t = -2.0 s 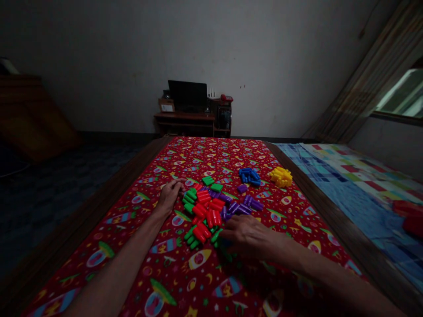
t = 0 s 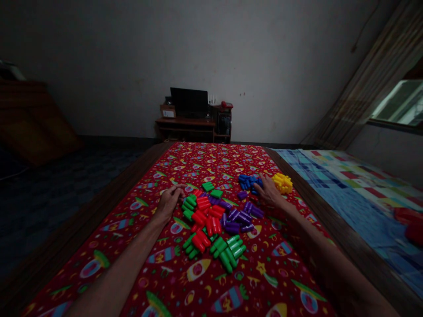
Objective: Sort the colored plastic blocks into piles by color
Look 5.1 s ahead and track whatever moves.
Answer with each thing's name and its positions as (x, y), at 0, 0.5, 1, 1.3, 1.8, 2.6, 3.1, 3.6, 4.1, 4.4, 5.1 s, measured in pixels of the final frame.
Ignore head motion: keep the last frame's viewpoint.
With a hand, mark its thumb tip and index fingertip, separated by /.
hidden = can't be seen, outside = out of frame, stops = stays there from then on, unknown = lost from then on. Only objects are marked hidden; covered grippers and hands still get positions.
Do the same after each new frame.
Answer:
pile of blue blocks: (249, 183) (244, 181) (242, 179) (241, 179) (245, 180) stops
purple block: (257, 212) (257, 212) (257, 212) (257, 212) (256, 211) (303, 215) (303, 215) (303, 215) hidden hidden hidden
purple block: (248, 208) (248, 208) (248, 208) (248, 208) (248, 208) (248, 208) (291, 202) (299, 210) hidden hidden hidden
small purple block: (243, 195) (243, 195) (243, 195) (243, 195) (243, 195) (243, 195) (243, 195) (243, 195) (280, 198) (292, 208) hidden
purple block: (245, 217) (245, 217) (245, 217) (245, 217) (245, 217) (245, 217) (245, 217) (245, 217) (245, 217) (245, 217) (280, 192)
right hand: (254, 184)/(257, 175) (249, 178)/(251, 171) (244, 177)/(248, 170) (238, 181)/(243, 171) (252, 193)/(247, 190) (258, 206)/(251, 200) (289, 204)/(287, 203) (256, 201)/(247, 195) (279, 206)/(274, 198) (296, 207)/(291, 201) (276, 196)/(273, 188)

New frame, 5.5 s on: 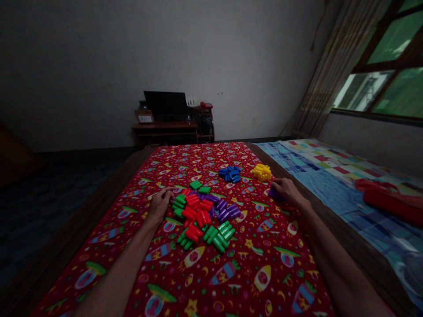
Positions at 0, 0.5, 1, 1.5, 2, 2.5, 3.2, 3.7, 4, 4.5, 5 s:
purple block: (233, 211) (231, 212) (266, 188) (265, 191) (265, 191) hidden hidden hidden hidden hidden hidden
purple block: (223, 215) (223, 215) (223, 215) (223, 214) (234, 205) (269, 182) hidden hidden hidden hidden hidden
purple block: (221, 205) (221, 205) (221, 205) (221, 205) (221, 205) (221, 205) (255, 186) (271, 184) hidden hidden hidden
purple block: (213, 199) (213, 199) (213, 199) (213, 199) (213, 199) (213, 199) (213, 199) (213, 199) (213, 199) (231, 184) (279, 185)
right hand: (272, 183)/(270, 186) (232, 218)/(225, 215) (265, 189)/(264, 188) (222, 221)/(218, 211) (234, 209)/(230, 209) (267, 181)/(264, 178) (254, 191)/(250, 187) (268, 184)/(268, 180) (221, 203)/(217, 203) (232, 189)/(226, 185) (280, 190)/(277, 187)

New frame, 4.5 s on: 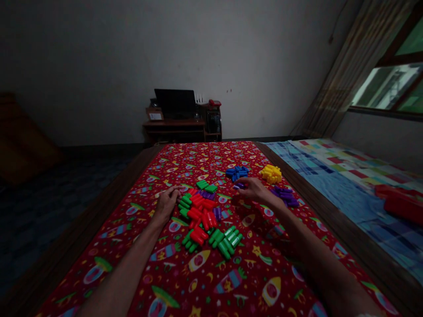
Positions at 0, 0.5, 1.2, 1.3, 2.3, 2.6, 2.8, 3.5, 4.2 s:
purple block: (239, 186) (291, 189) hidden hidden hidden hidden hidden hidden hidden
purple block: (217, 213) (217, 213) (217, 213) (217, 213) (294, 202) (293, 203) (289, 199) hidden hidden
purple block: (208, 195) (208, 195) (208, 195) (208, 195) (208, 195) (208, 195) (208, 195) (209, 195) (290, 195)
right hand: (240, 191)/(234, 186) (292, 194)/(289, 191) (261, 202)/(257, 203) (247, 206)/(244, 207) (291, 207)/(292, 197) (290, 208)/(289, 195) (286, 197)/(281, 189) (211, 202)/(206, 197) (294, 202)/(286, 195)

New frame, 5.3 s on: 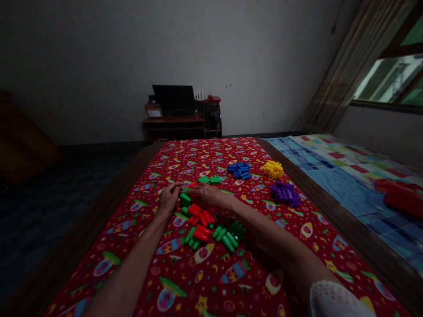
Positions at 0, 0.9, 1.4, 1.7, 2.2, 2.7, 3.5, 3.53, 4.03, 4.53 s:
purple block: hidden (213, 193) (286, 184) (287, 187) hidden hidden hidden hidden hidden hidden
red block: hidden hidden (234, 208) (234, 208) (234, 208) (234, 208) (234, 208) (234, 208) (235, 200) (244, 191)
right hand: (193, 201)/(186, 196) (215, 198)/(213, 195) (285, 185)/(283, 180) (292, 184)/(289, 178) (273, 195)/(278, 184) (276, 194)/(277, 182) (277, 192)/(277, 181) (276, 192)/(274, 182) (238, 205)/(232, 199) (220, 222)/(214, 214)

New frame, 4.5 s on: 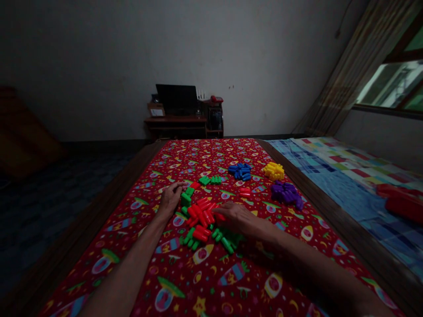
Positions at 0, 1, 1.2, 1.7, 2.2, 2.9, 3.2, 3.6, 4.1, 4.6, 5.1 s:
red block: (220, 215) (245, 197) (245, 197) (245, 197) (245, 197) (245, 197) (245, 197) hidden hidden hidden hidden
red block: (212, 209) (214, 204) (220, 199) (239, 185) (239, 187) (239, 187) (239, 187) hidden hidden hidden hidden
red block: (203, 203) (203, 203) (203, 203) (203, 203) (205, 203) (237, 183) (249, 187) hidden hidden hidden hidden
red block: (207, 217) (207, 217) (207, 217) (207, 217) (207, 217) (207, 217) (204, 218) (232, 194) (236, 195) hidden hidden
red block: (194, 211) (194, 211) (194, 211) (194, 211) (194, 211) (194, 211) (194, 211) (194, 211) (192, 211) (241, 193) (255, 199)
right hand: (220, 223)/(214, 215) (219, 208)/(216, 208) (230, 190)/(228, 192) (235, 182)/(232, 178) (209, 206)/(201, 202) (231, 184)/(232, 187) (205, 229)/(201, 224) (234, 195)/(231, 196) (190, 223)/(191, 216) (243, 188)/(239, 187) (257, 200)/(257, 203)

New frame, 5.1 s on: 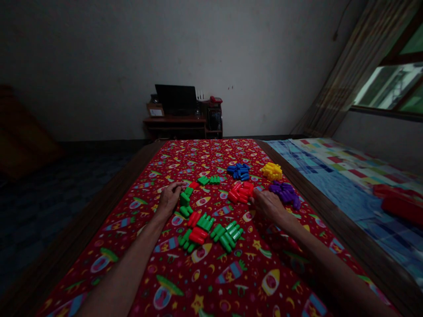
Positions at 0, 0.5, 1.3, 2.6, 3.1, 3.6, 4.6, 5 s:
small red block: (194, 185) (213, 186) (247, 188) (249, 185) hidden hidden hidden hidden
red block: (198, 235) (198, 235) (198, 235) (198, 235) (198, 235) (203, 223) (251, 194) (258, 205)
right hand: (255, 199)/(255, 203) (199, 191)/(191, 192) (248, 190)/(242, 186) (258, 184)/(255, 186) (213, 245)/(212, 238) (206, 230)/(200, 230) (251, 189)/(247, 189) (257, 186)/(250, 179)

